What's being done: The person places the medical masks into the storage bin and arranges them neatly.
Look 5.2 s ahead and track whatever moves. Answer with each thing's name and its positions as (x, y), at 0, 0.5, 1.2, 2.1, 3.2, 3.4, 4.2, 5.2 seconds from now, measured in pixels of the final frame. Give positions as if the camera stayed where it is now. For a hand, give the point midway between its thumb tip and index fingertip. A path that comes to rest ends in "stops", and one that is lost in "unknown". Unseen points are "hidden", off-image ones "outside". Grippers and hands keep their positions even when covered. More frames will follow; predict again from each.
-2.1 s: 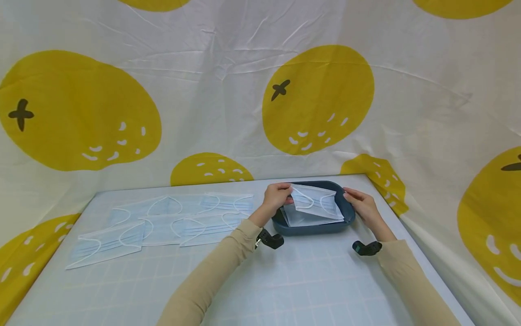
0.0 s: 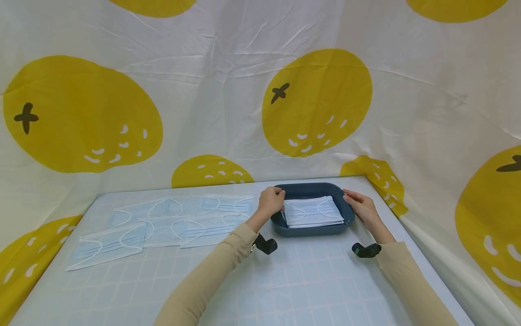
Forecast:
left hand: (282, 190) (274, 189) (259, 196) (221, 211) (162, 218) (152, 219) (118, 223) (78, 232)

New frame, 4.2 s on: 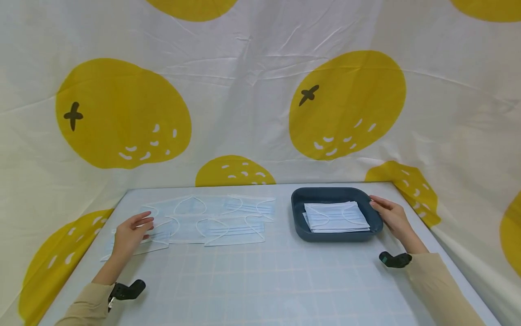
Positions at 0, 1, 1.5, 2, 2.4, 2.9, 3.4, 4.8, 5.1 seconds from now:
left hand: (147, 218) (111, 224) (102, 228) (96, 234) (99, 236) (102, 239) (104, 240) (98, 241) (98, 241)

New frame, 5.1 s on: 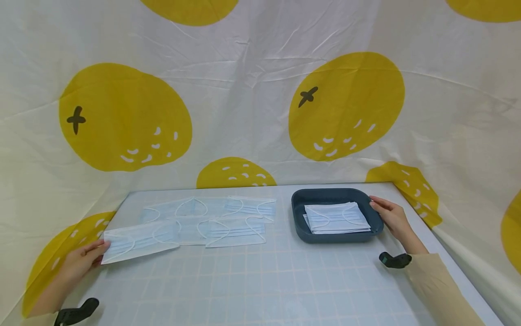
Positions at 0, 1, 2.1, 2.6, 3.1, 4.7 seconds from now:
light blue medical mask: (142, 242) (155, 231) (187, 222) (199, 216) (212, 210) hidden
left hand: (101, 242) (117, 235) (152, 225) (166, 216) (180, 209) unknown

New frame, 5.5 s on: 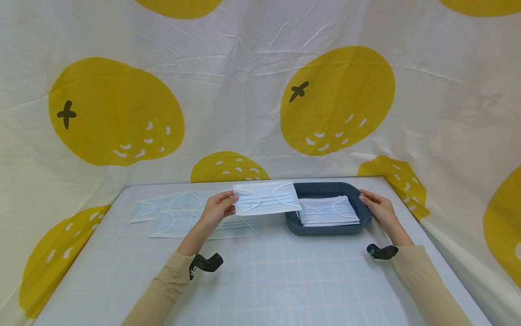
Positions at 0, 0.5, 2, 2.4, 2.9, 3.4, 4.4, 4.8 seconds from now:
light blue medical mask: (266, 198) (283, 199) (317, 199) (325, 197) (330, 198) (332, 204) (329, 207) (329, 210)
left hand: (236, 196) (254, 196) (293, 194) (300, 192) (308, 193) (310, 198) (305, 201) (304, 201)

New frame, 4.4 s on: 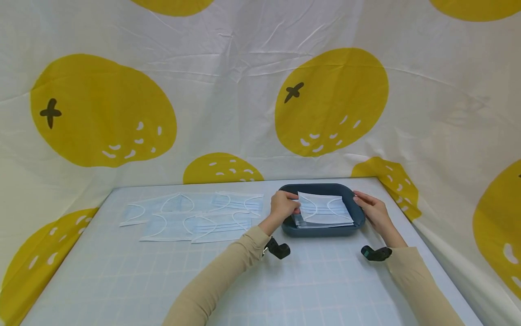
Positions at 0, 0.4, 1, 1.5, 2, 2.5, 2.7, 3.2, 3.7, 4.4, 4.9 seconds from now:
left hand: (300, 203) (298, 203) (291, 198) (278, 199) (258, 202) (237, 207) (230, 210) (209, 214) (195, 215) (191, 219) (192, 221)

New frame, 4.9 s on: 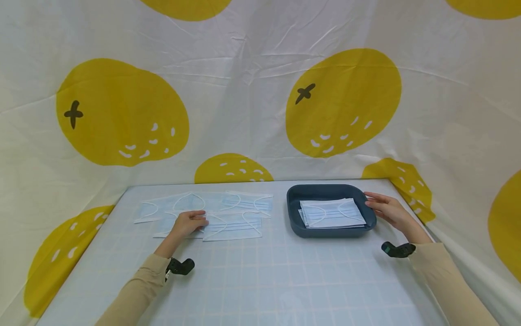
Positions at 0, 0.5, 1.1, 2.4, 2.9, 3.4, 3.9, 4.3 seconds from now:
light blue medical mask: (232, 226) (232, 226) (233, 225) (248, 206) (269, 202) (290, 202) (304, 202) (312, 201)
left hand: (203, 220) (204, 220) (205, 219) (216, 201) (237, 196) (258, 194) (274, 192) (283, 191)

